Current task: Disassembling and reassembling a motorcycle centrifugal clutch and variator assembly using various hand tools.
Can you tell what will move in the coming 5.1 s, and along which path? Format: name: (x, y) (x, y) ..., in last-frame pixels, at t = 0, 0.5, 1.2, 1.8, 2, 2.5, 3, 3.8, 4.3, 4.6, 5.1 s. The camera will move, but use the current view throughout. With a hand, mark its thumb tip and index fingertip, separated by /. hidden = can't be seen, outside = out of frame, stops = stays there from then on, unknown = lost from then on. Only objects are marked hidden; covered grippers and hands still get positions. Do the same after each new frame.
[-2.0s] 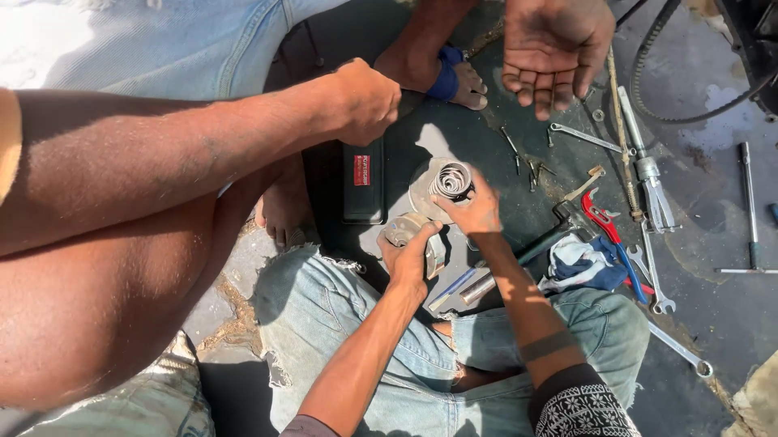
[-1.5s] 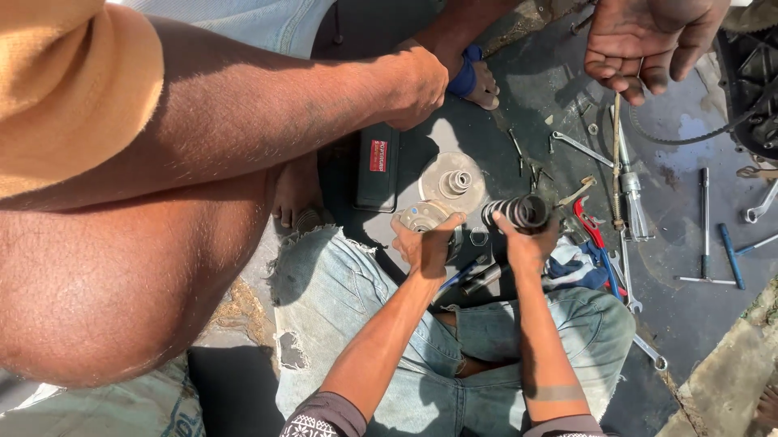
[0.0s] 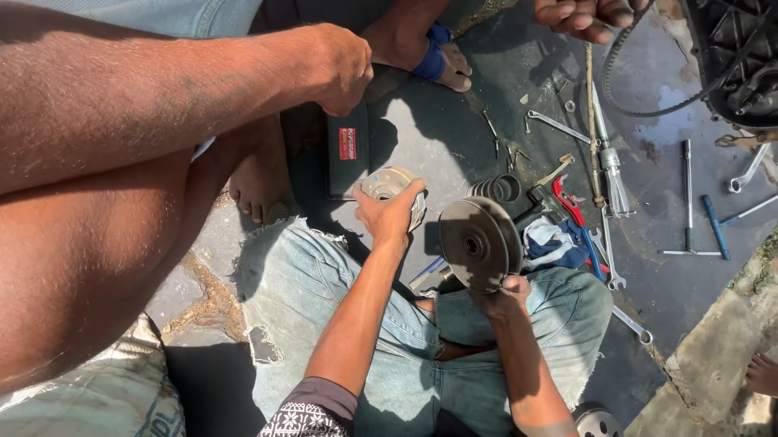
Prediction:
double-disc metal pulley with hub: (481, 244) (500, 243) (446, 231) (465, 230) (465, 239) (454, 234) (452, 235) (467, 238) (459, 235) (457, 239) (444, 239)
round centrifugal clutch assembly: (391, 194) (420, 216) (414, 209) stops
left hand: (419, 180)/(356, 187) (426, 249)/(417, 190) (443, 244)/(430, 192) (465, 267)/(455, 190) (460, 273)/(452, 188) (437, 252)/(436, 190) (445, 252)/(428, 193) (472, 268)/(461, 199) (462, 248)/(442, 185) (457, 254)/(437, 186) (421, 216)/(434, 220)
right hand: (500, 281)/(480, 234) (497, 289)/(486, 240) (463, 247)/(458, 221) (466, 246)/(455, 245) (474, 238)/(456, 252) (445, 269)/(469, 222) (449, 264)/(461, 227) (470, 247)/(453, 247) (463, 243)/(450, 253) (471, 236)/(450, 245) (446, 262)/(462, 228)

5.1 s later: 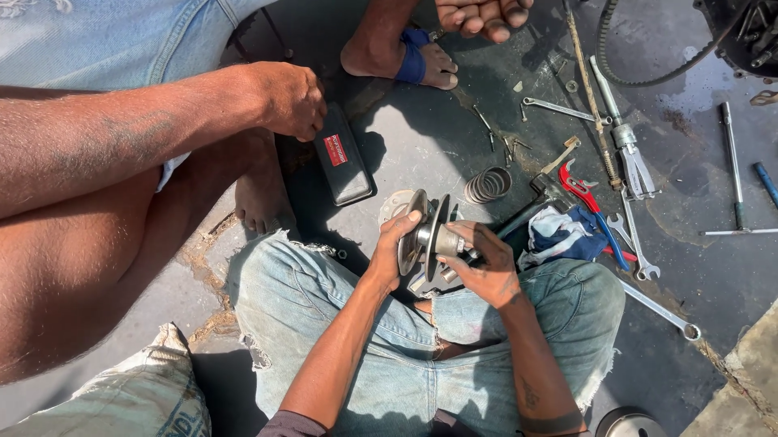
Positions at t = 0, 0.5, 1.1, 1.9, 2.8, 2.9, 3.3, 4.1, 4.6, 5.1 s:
double-disc metal pulley with hub: (428, 237) (436, 240) (447, 234) (447, 235) (448, 237) (450, 228) (445, 244) (439, 239) (439, 231) (446, 230)
left hand: (409, 216)/(429, 219) (430, 210)/(450, 239) (466, 272)/(436, 198) (464, 278)/(429, 183) (415, 229)/(421, 213) (383, 218)/(402, 208) (444, 248)/(449, 212) (437, 222)/(430, 217) (429, 213)/(440, 225) (430, 227)/(433, 197)
right hand: (438, 259)/(449, 225) (454, 256)/(451, 234) (465, 258)/(456, 237) (495, 240)/(481, 229) (477, 227)/(465, 258) (478, 227)/(467, 262) (462, 237)/(448, 252) (455, 231)/(444, 249) (437, 255)/(455, 219) (450, 256)/(463, 225)

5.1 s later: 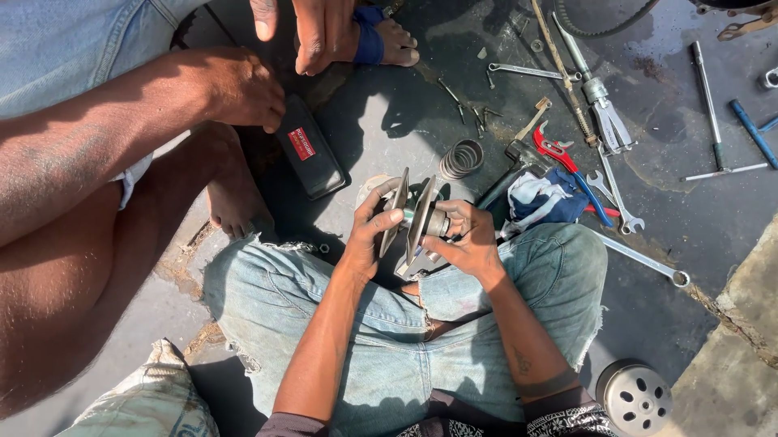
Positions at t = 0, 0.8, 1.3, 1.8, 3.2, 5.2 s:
double-disc metal pulley with hub: (411, 217) (373, 181) (380, 134) (417, 186) stops
round centrifugal clutch assembly: (378, 195) (378, 195) (392, 195) (393, 204) (398, 214) hidden
left hand: (398, 215)/(400, 183) (344, 145)/(352, 149) (403, 217)/(364, 169) (397, 231)/(376, 177) (410, 246)/(390, 190) unknown
right hand: (425, 241)/(434, 208) (402, 192)/(416, 161) (399, 146)/(415, 122) (452, 181)/(484, 161) (402, 181)/(436, 112) (434, 145)/(424, 143)

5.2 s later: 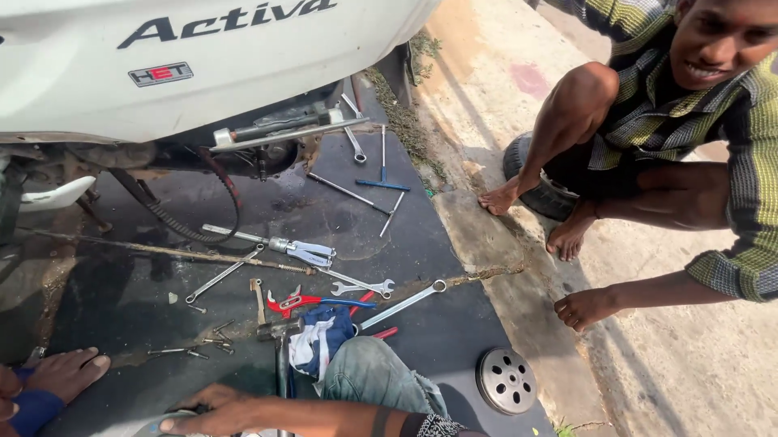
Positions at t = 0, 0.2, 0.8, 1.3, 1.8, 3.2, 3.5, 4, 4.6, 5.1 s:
large silver hex nut: outside outside outside outside outside outside outside (270, 422) (258, 407) (261, 424)
right hand: (171, 422)/(172, 418) outside (170, 435)/(159, 419) (172, 427)/(161, 421) (166, 429)/(155, 421) (167, 401)/(189, 412) (147, 404)/(181, 392) outside (249, 433)/(250, 407) outside/(245, 429)

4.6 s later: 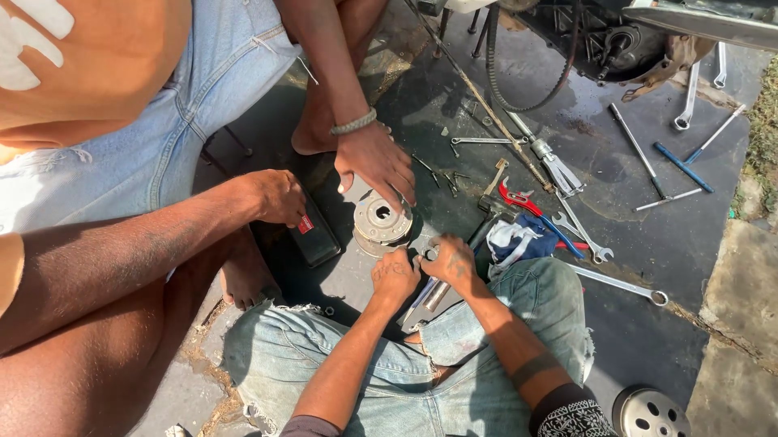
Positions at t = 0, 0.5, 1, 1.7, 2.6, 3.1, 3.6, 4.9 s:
double-disc metal pulley with hub: (378, 240) (378, 240) (378, 240) (378, 240) (378, 240) (378, 240) (378, 240) (375, 218)
large silver hex nut: (430, 254) (423, 264) (419, 265) (419, 265) (418, 255) (418, 255) (418, 255) (420, 266)
left hand: (419, 259)/(406, 257) (421, 267)/(406, 264) (420, 268)/(407, 265) (421, 269)/(409, 259) (415, 258)/(412, 252) (415, 258)/(412, 252) (415, 259)/(412, 251) (400, 253)/(390, 242)
right hand: (420, 259)/(432, 247) (421, 271)/(420, 255) (423, 280)/(418, 254) (424, 274)/(418, 252) (425, 265)/(418, 243) (424, 267)/(417, 242) (424, 261)/(418, 240) (418, 280)/(420, 258)

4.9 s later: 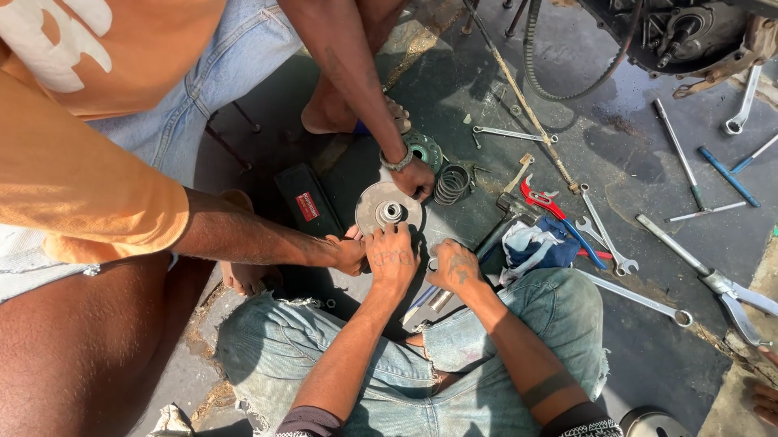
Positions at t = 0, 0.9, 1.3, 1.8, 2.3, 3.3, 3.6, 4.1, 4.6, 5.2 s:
double-disc metal pulley with hub: (389, 212) (393, 142) (276, 87) (263, 113) (251, 145) (273, 144) (275, 142) (270, 153) (265, 147) (269, 125)
large silver hex nut: (434, 263) (423, 262) (419, 262) (446, 233) (437, 239) (407, 237) (446, 261) (482, 283) (486, 295) (480, 252)
left hand: (414, 250)/(403, 238) (422, 218)/(391, 200) (356, 135)/(349, 118) (237, 133)/(280, 99) (230, 162)/(258, 143) (283, 168)/(289, 148) (287, 161)/(293, 138) (332, 152)/(334, 124) (330, 163)/(336, 135) (321, 171)/(331, 129)
right hand: (430, 278)/(435, 255) (418, 268)/(427, 254) (413, 272)/(415, 253) (431, 243)/(439, 221) (427, 248)/(437, 227) (420, 251)/(411, 226) (466, 277)/(452, 240) (498, 291)/(482, 259) (503, 298)/(480, 269) (499, 257)/(476, 233)

